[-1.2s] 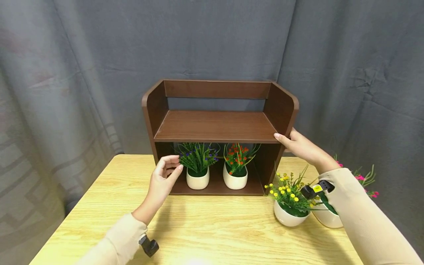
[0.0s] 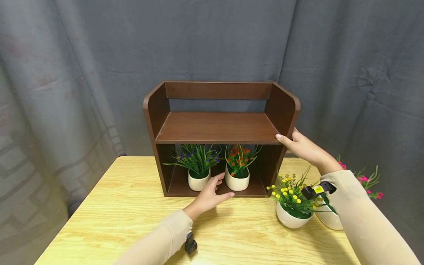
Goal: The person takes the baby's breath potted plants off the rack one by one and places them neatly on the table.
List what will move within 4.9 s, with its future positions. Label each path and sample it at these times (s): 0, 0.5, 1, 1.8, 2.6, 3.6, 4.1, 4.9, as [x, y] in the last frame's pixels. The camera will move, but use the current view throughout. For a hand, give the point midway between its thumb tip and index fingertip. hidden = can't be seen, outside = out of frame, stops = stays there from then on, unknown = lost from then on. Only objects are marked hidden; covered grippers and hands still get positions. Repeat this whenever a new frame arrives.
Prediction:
orange-flowered plant in white pot: [237, 172] [237, 172] [238, 172] [238, 173] [243, 177] [241, 194] [244, 203] [246, 208]
left hand: [230, 184] [233, 176] [235, 172] [240, 172] [246, 179] [242, 196] [244, 204] [246, 208]

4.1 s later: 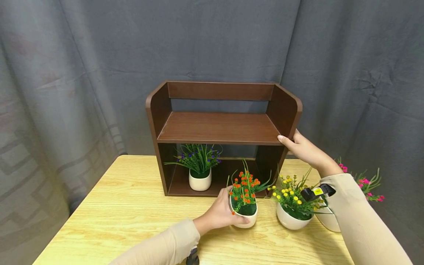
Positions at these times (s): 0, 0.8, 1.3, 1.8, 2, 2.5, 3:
left hand: [245, 204] [247, 209] [241, 207] [225, 197] [216, 193] [198, 185] [193, 180]

